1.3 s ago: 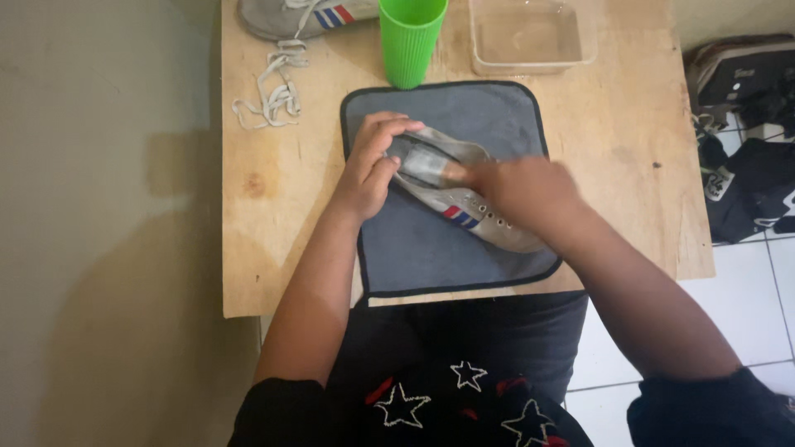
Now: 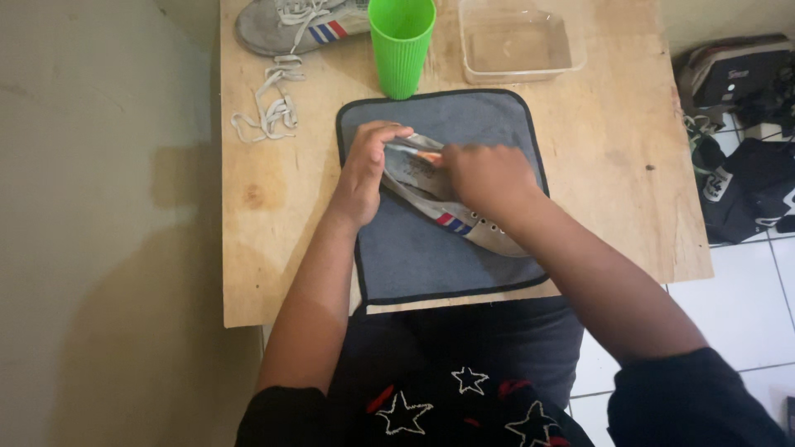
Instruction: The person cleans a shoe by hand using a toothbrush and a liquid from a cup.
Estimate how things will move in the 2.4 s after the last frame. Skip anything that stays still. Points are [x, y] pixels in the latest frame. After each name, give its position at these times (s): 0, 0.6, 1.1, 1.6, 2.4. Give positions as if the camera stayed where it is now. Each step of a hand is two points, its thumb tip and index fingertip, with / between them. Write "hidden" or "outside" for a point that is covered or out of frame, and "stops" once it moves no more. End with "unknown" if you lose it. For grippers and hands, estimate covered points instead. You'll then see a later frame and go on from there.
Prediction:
orange and white toothbrush: [430, 156] [442, 154] [432, 177] [455, 161] [462, 158]
right hand: [455, 164]/[458, 172] [458, 158]/[467, 169] [456, 177]/[463, 183] [475, 165]/[477, 177] [491, 167]/[487, 177]

